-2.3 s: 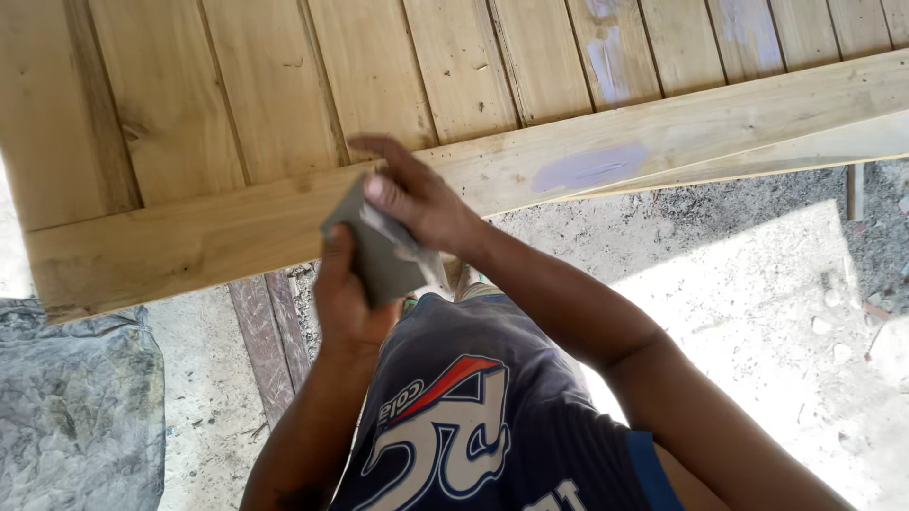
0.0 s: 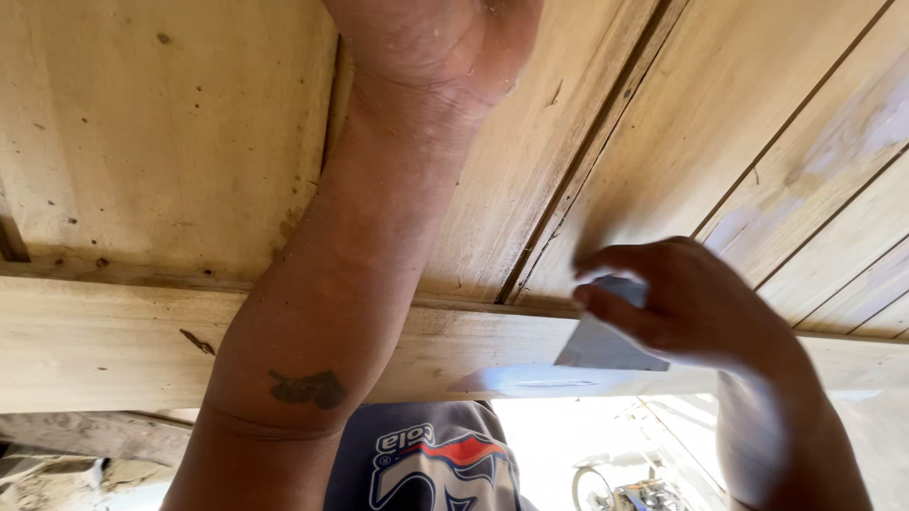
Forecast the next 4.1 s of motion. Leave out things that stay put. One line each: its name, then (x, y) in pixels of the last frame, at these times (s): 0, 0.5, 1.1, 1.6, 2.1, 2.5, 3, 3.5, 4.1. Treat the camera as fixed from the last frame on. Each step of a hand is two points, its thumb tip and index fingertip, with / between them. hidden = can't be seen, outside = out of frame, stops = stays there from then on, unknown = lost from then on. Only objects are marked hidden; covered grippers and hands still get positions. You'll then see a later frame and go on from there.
square metal putty scraper: (611, 329) (548, 333) (647, 398) (682, 253) outside (789, 158) (886, 47) outside outside
right hand: (584, 298)/(576, 289) (534, 300)/(543, 278) (581, 341)/(587, 346) (606, 191)/(596, 137) outside outside/(853, 64) (831, 87)/(823, 88) outside outside

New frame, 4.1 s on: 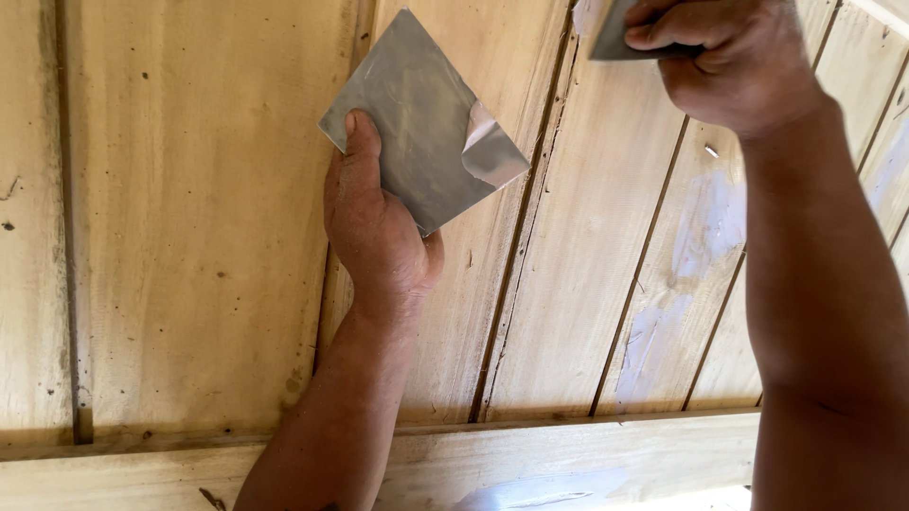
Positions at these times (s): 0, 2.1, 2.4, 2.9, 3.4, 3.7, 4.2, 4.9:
square metal putty scraper: (422, 122) (428, 129) (415, 135) (464, 135) (412, 135) (384, 127) (499, 169) (465, 142)
square metal putty scraper: (632, 26) hidden (618, 48) (616, 42) (546, 201) (554, 183) (573, 218) (586, 232)
left hand: (344, 125)/(388, 95) (349, 120)/(401, 94) (331, 123)/(385, 91) (371, 110)/(405, 82) (327, 132)/(364, 82) (303, 127)/(355, 76) (431, 140)/(487, 116) (408, 150)/(440, 151)
right hand: (679, 18)/(650, 44) (705, 40)/(687, 36) (656, 57)/(642, 48) (620, 64)/(610, 45) (544, 227)/(524, 175) (586, 199)/(552, 164) (576, 117)/(565, 38) (560, 245)/(559, 258)

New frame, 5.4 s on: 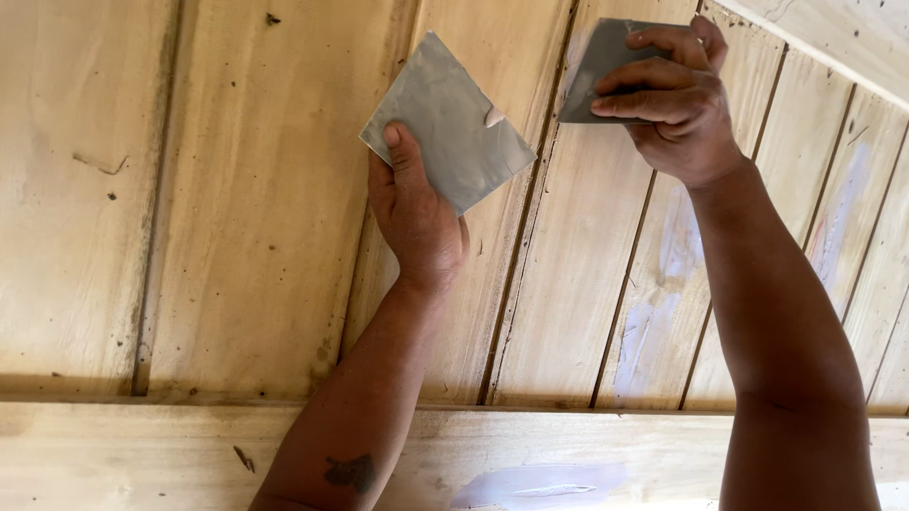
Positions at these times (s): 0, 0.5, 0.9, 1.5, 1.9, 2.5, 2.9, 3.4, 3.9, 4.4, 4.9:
square metal putty scraper: (446, 125) (467, 128) (465, 129) (465, 130) (467, 132) (473, 139) (459, 139) (464, 139) (460, 139) (509, 150) (504, 151)
square metal putty scraper: (621, 71) (614, 91) (611, 122) (622, 146) (594, 139) (599, 159) (589, 202) (594, 151) (611, 135) (645, 187) (638, 200)
left hand: (388, 137)/(416, 101) (409, 134)/(447, 116) (408, 131)/(445, 110) (408, 131)/(443, 113) (407, 131)/(441, 111) (416, 131)/(449, 110) (396, 131)/(435, 106) (399, 129)/(434, 104) (392, 129)/(426, 102) (454, 147)/(492, 136) (452, 145)/(495, 145)
right hand: (606, 102)/(597, 116) (621, 120)/(601, 131) (606, 158)/(590, 164) (642, 160)/(625, 161) (602, 140)/(583, 124) (609, 162)/(591, 160) (603, 196)/(582, 202) (604, 185)/(574, 195) (625, 145)/(595, 151) (661, 204)/(658, 173) (648, 217)/(613, 190)

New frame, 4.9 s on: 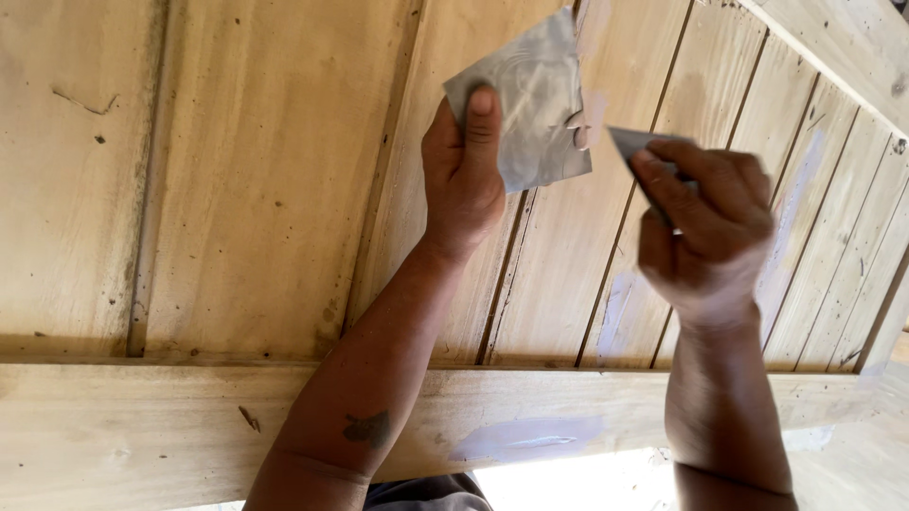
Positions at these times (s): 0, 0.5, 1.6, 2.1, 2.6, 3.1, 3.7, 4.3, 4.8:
square metal putty scraper: (528, 108) (451, 71) (473, 92) (473, 94) (465, 96) (472, 77) (257, 91) outside outside
square metal putty scraper: (653, 163) (600, 154) (583, 169) (567, 175) (539, 230) (533, 192) (550, 163) (552, 186) (566, 202)
left hand: (478, 98)/(516, 102) (398, 79)/(436, 56) (414, 82)/(444, 57) (412, 80)/(442, 55) (404, 77)/(436, 54) (401, 67)/(429, 36) (163, 79)/(227, 61) outside outside
right hand: (661, 181)/(631, 153) (627, 164)/(592, 152) (587, 171)/(568, 179) (585, 193)/(566, 161) (552, 241)/(536, 208) (531, 217)/(539, 179) (548, 180)/(546, 168) (564, 224)/(551, 190) (582, 226)/(549, 200)

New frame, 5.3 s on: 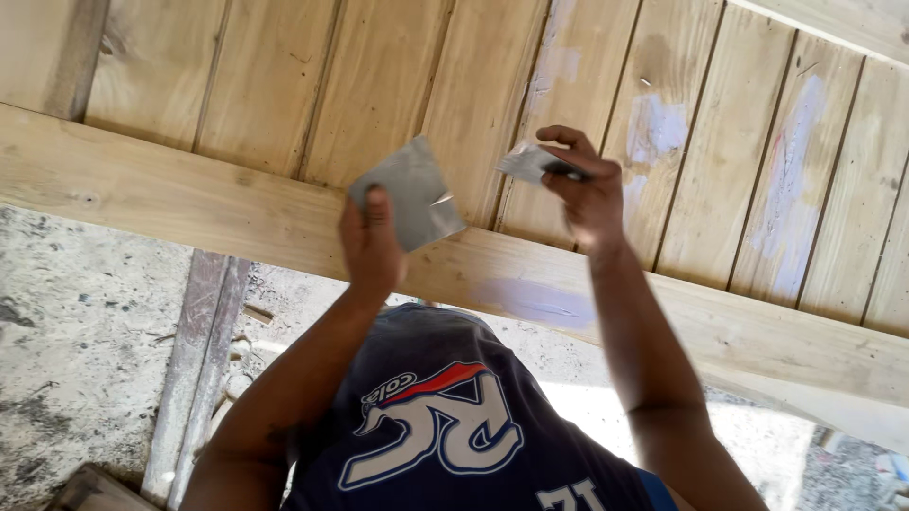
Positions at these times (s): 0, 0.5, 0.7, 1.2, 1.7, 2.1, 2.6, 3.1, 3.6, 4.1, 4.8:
square metal putty scraper: (409, 194) (409, 224) (325, 280) (204, 393) (364, 226) (448, 205) (384, 202) (227, 477) (256, 472) (251, 451) (208, 359)
square metal putty scraper: (537, 165) (542, 185) (558, 112) (542, 101) (521, 188) (567, 200) (547, 179) (551, 113) (550, 122) (550, 146) (526, 155)
left hand: (369, 189)/(383, 180) (364, 238)/(376, 221) (273, 300)/(281, 282) (185, 400)/(174, 397) (330, 249)/(331, 222) (427, 204)/(432, 170) (355, 223)/(357, 199) (197, 490)/(192, 493) (232, 486)/(241, 474) (226, 460)/(240, 451) (170, 369)/(177, 361)
right hand: (552, 182)/(551, 154) (552, 189)/(520, 176) (569, 99)/(557, 89) (548, 90)/(555, 89) (543, 197)/(545, 151) (571, 210)/(548, 202) (561, 182)/(532, 179) (557, 121)/(536, 118) (556, 140)/(535, 144) (561, 168)/(539, 169) (534, 164)/(518, 150)

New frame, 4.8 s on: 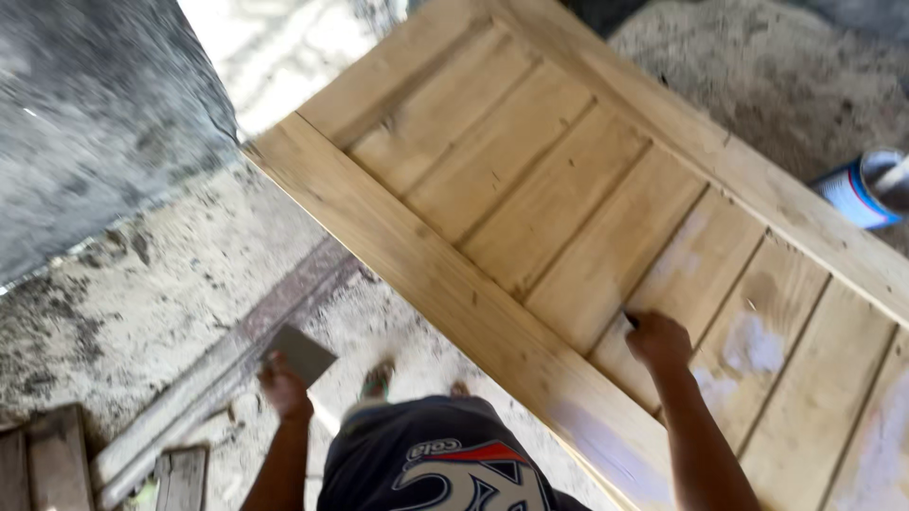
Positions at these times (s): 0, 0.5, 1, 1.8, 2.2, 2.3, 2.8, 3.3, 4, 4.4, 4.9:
square metal putty scraper: (298, 355) (389, 243) (367, 284) (378, 300) (376, 284) (384, 291) (492, 265) (437, 274) stops
square metal putty scraper: (632, 319) (466, 266) (438, 267) (426, 308) (452, 306) (448, 314) (623, 350) (644, 314) (618, 356) (647, 335) (661, 301)
left hand: (271, 347)/(275, 344) (357, 238)/(382, 223) (343, 258)/(366, 254) (353, 268)/(382, 264) (362, 270)/(393, 256) (374, 277)/(408, 260) (465, 262)/(476, 264) (421, 258)/(432, 264) (422, 258)/(429, 274) (421, 257)/(427, 273) (423, 256)/(435, 262)
right hand: (638, 329)/(626, 313) (464, 288)/(467, 249) (445, 222)/(433, 199) (423, 267)/(427, 240) (455, 322)/(456, 314) (451, 318)/(445, 315) (614, 353)/(615, 343) (646, 314)/(644, 311) (627, 369)/(612, 353) (641, 354)/(627, 346) (675, 313)/(656, 297)

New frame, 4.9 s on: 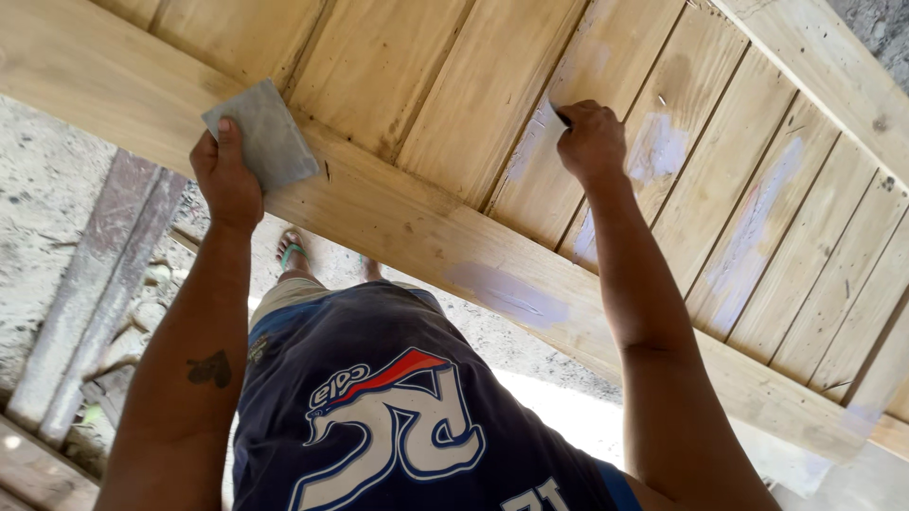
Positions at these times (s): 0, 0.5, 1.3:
square metal putty scraper: (263, 136) (263, 134) (75, 90)
square metal putty scraper: (561, 115) (504, 208) (251, 165)
left hand: (222, 119)/(251, 123) (228, 118)/(255, 112) outside/(64, 76)
right hand: (576, 129)/(556, 111) (526, 208)/(506, 193) (259, 208)/(230, 165)

